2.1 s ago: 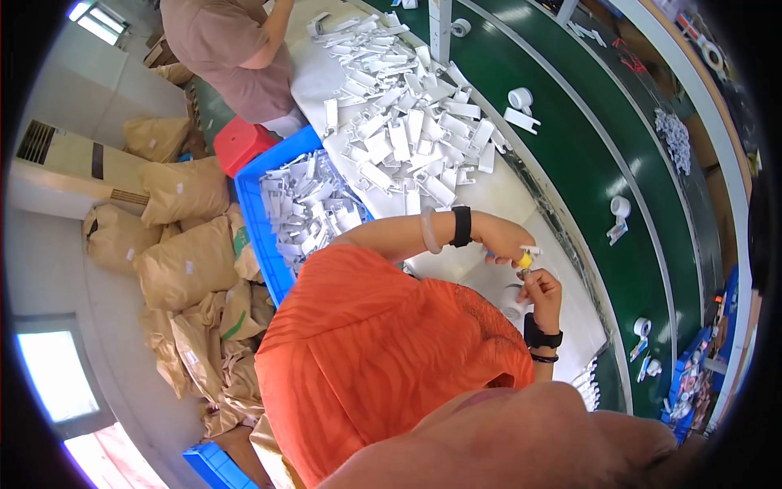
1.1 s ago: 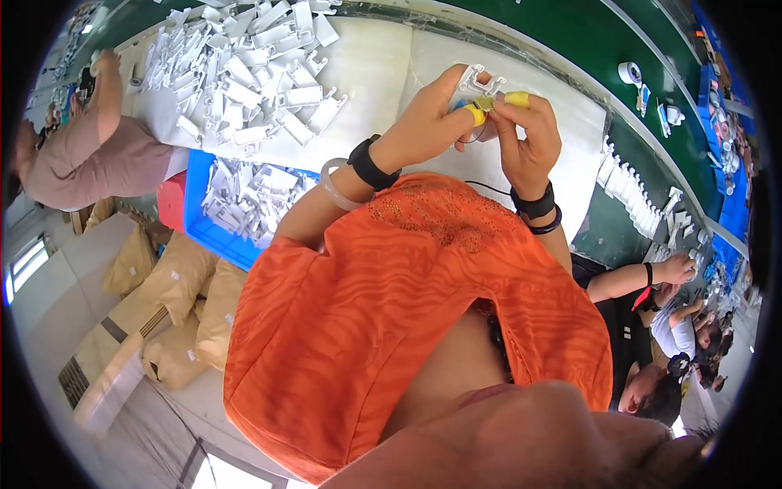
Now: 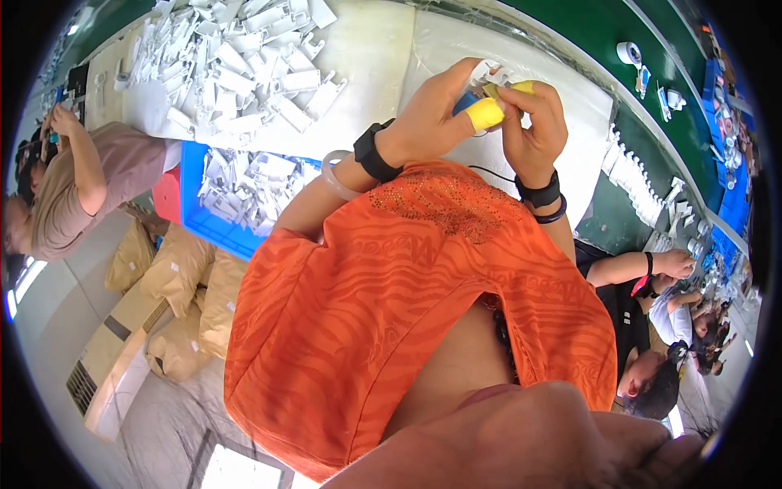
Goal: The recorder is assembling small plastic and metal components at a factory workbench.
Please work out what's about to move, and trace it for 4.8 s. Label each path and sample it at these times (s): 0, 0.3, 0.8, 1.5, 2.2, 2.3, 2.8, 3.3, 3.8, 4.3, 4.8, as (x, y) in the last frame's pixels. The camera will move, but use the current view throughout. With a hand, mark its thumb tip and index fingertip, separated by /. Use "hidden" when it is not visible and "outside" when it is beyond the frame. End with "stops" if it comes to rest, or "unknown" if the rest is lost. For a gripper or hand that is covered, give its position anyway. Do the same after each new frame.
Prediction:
white plastic housing with blue battery and wired round head: (485, 83) (488, 79) (485, 80) outside outside outside outside outside outside hidden hidden
white plastic housing with blue battery and wired round head: outside outside outside outside outside outside (446, 19) (530, 146) (574, 153) (608, 146) (612, 148)
left hand: (486, 107)/(498, 69) (494, 101)/(505, 65) (486, 97)/(498, 72) outside outside outside (465, 57)/(468, 19) (503, 155)/(515, 136) (544, 123)/(550, 111) (551, 137)/(557, 104) (554, 143)/(560, 108)
right hand: (497, 100)/(502, 89) (496, 102)/(503, 91) (496, 103)/(500, 93) outside outside outside (457, 42)/(462, 41) (532, 164)/(518, 162) (571, 138)/(579, 131) (564, 136)/(573, 129) (565, 135)/(576, 130)

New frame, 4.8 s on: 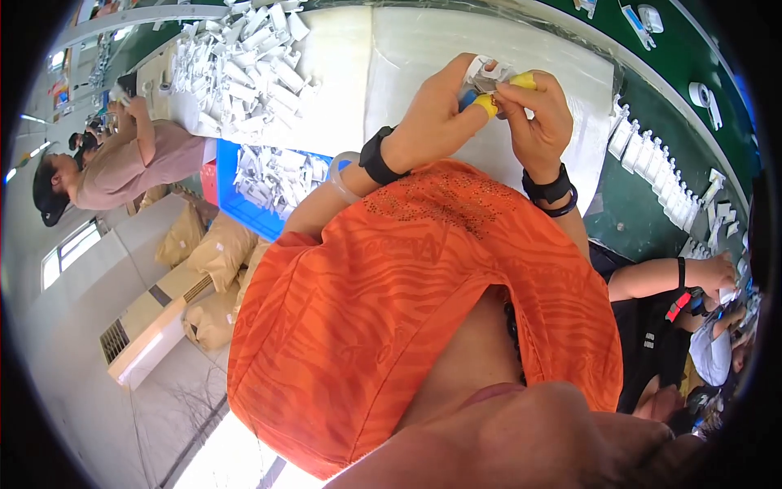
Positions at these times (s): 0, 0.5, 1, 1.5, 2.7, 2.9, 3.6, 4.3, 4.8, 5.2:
white plastic housing with blue battery and wired round head: (481, 81) (478, 84) (478, 88) (475, 94) (471, 85) (473, 86) (479, 98) outside (370, 4) outside
white plastic housing with blue battery and wired round head: (586, 6) (586, 6) (586, 6) (586, 6) (586, 6) (586, 6) (586, 6) (586, 6) outside outside
left hand: (478, 106)/(488, 67) (475, 108)/(487, 72) (480, 107)/(488, 88) (475, 106)/(493, 86) (460, 94)/(478, 83) (460, 96)/(476, 81) (463, 107)/(480, 91) outside outside outside
right hand: (497, 96)/(500, 85) (491, 101)/(493, 90) (489, 104)/(491, 98) (484, 112)/(485, 106) (477, 105)/(474, 96) (478, 106)/(475, 98) (480, 115)/(477, 110) (485, 5)/outside outside outside

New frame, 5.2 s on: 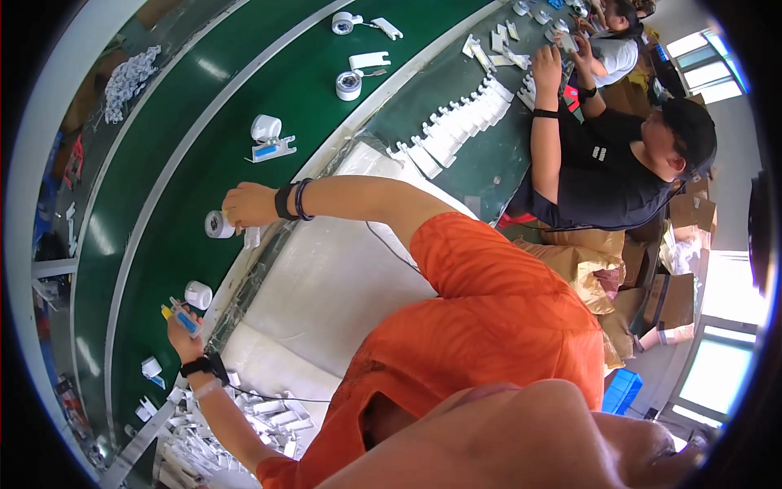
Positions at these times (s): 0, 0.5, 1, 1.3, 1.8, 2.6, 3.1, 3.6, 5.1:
white plastic housing with blue battery and wired round head: (184, 318) (162, 300) stops
white plastic housing with blue battery and wired round head: (242, 229) (254, 254) (319, 312) (342, 330) (343, 343) (353, 367) (356, 375) (360, 387) (188, 296)
white plastic housing with blue battery and wired round head: (271, 147) (271, 147) (271, 147) (271, 147) (271, 147) hidden hidden hidden (220, 223)
left hand: (173, 309)/(178, 300) (154, 295)/(159, 294) (303, 301)/(290, 281) (313, 312)/(309, 293) (319, 312)/(332, 290) (358, 342)/(344, 313) (363, 342)/(346, 315) (371, 337)/(346, 304) (177, 299)/(177, 285)
right hand: (243, 227)/(240, 225) (250, 254)/(257, 254) (300, 301)/(294, 296) (328, 300)/(320, 297) (348, 296)/(341, 295) (366, 316)/(358, 323) (367, 316)/(362, 321) (370, 314)/(365, 320) (216, 221)/(217, 218)

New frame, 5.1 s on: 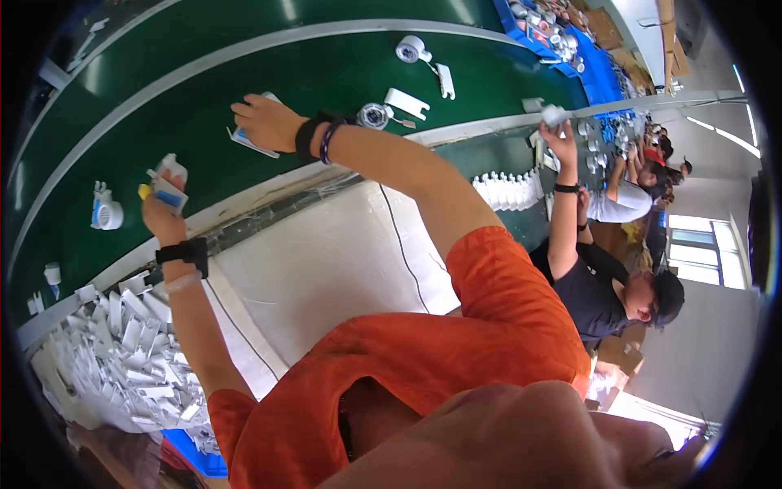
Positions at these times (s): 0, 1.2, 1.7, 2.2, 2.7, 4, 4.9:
white plastic housing with blue battery and wired round head: (167, 192) (117, 274) (117, 274) (117, 274) (117, 274) (117, 274) hidden
white plastic housing with blue battery and wired round head: (254, 138) (325, 289) (354, 295) (366, 289) (369, 287) (209, 174) hidden
white plastic housing with blue battery and wired round head: (401, 106) (401, 106) (401, 106) (401, 106) (401, 106) (338, 117) (341, 283)
left hand: (149, 187)/(156, 172) (343, 324)/(342, 295) (367, 332)/(370, 303) (388, 341)/(384, 308) (396, 343)/(385, 312) (200, 167)/(207, 156) (358, 303)/(336, 257)
right hand: (253, 134)/(256, 131) (373, 296)/(369, 296) (395, 320)/(394, 320) (395, 322)/(399, 326) (396, 321)/(400, 324) (345, 142)/(329, 139) (356, 293)/(357, 282)

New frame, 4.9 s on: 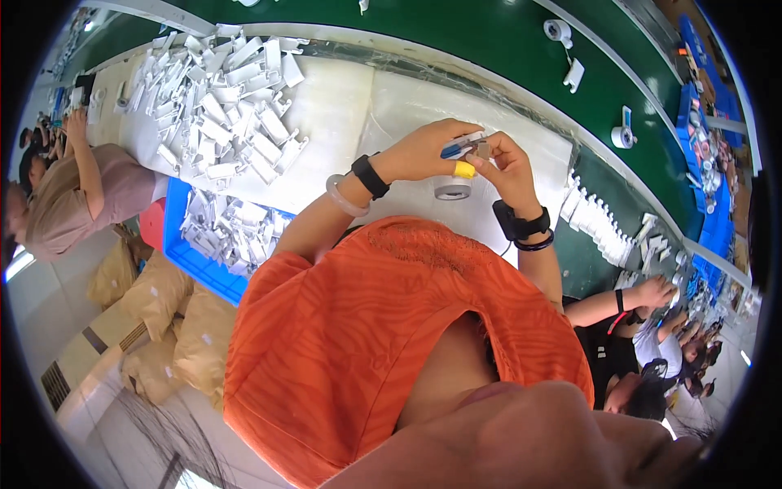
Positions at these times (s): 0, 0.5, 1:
white plastic housing with blue battery and wired round head: (466, 145) (450, 178) (440, 189)
left hand: (467, 169)/(478, 125) (443, 189)/(473, 165) (440, 212)/(464, 173)
right hand: (471, 160)/(478, 154) (474, 217)/(466, 207) (467, 231)/(457, 219)

